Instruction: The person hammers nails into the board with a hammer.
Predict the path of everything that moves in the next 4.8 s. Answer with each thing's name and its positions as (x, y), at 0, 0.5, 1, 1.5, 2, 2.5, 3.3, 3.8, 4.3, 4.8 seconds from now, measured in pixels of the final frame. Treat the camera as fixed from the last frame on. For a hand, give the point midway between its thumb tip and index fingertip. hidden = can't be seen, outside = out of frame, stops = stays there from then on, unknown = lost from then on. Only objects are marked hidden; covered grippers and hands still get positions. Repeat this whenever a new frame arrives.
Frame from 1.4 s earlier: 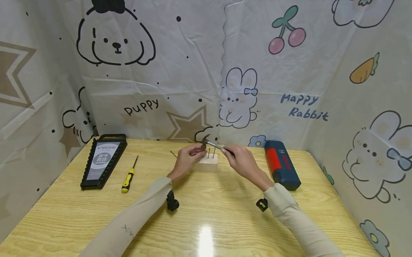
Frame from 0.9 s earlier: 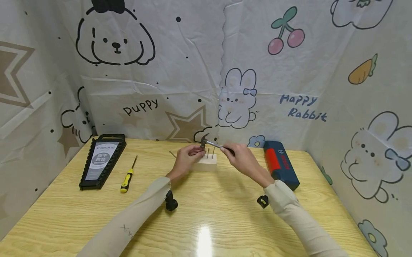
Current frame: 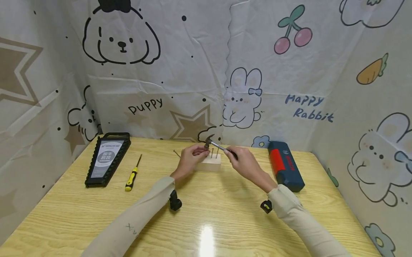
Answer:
claw hammer with black grip: (222, 148) (223, 145) (223, 146) (224, 147) (225, 142) (224, 148) (223, 147) (230, 133) (223, 145) (228, 146)
left hand: (208, 151) (208, 151) (208, 151) (208, 151) (208, 151) (208, 151) (208, 151) (208, 151) (208, 151) (197, 143)
right hand: (224, 152) (225, 146) (226, 149) (226, 153) (226, 146) (228, 151) (226, 152) (228, 137) (224, 149) (230, 150)

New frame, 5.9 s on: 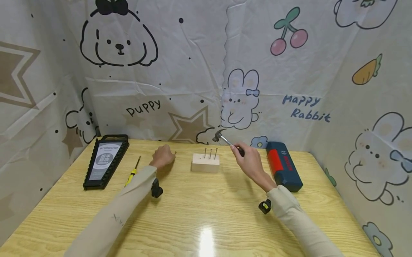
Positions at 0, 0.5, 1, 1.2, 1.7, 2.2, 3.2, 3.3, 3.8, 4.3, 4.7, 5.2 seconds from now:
claw hammer with black grip: (230, 144) (229, 147) (228, 147) (227, 146) (226, 147) (223, 147) (221, 139) (226, 134) (218, 148) (217, 149) (223, 137) (219, 147)
metal nail: (174, 153) (181, 157) (194, 152) (199, 152) stops
left hand: (173, 156) (182, 149) (195, 146) (199, 148) (202, 150) stops
right hand: (230, 148) (229, 150) (227, 149) (227, 149) (226, 150) (223, 151) (222, 142) (224, 140) (219, 151) (218, 152) (223, 141) (220, 150)

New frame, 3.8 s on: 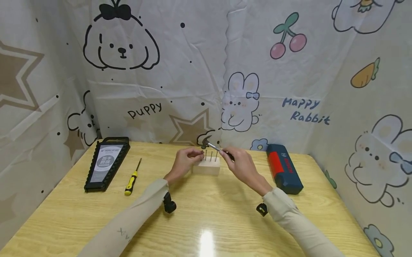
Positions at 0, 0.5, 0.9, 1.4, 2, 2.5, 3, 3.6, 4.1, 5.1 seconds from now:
claw hammer with black grip: (219, 150) (218, 151) (224, 139) (220, 149) (218, 152) (217, 151) (225, 138) (217, 151) stops
right hand: (220, 153) (219, 154) (223, 143) (221, 152) (219, 155) (219, 154) (223, 145) (219, 155) (220, 150) (218, 153)

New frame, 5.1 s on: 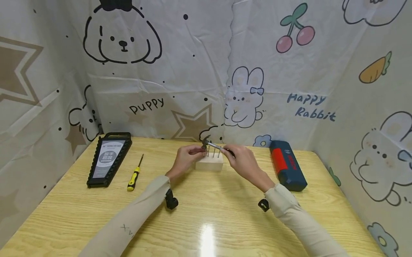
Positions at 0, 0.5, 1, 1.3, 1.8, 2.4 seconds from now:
claw hammer with black grip: (220, 148) (222, 144) (220, 148) (222, 148) (237, 149) hidden
right hand: (221, 150) (223, 146) (221, 152) (223, 151) (233, 149) unknown

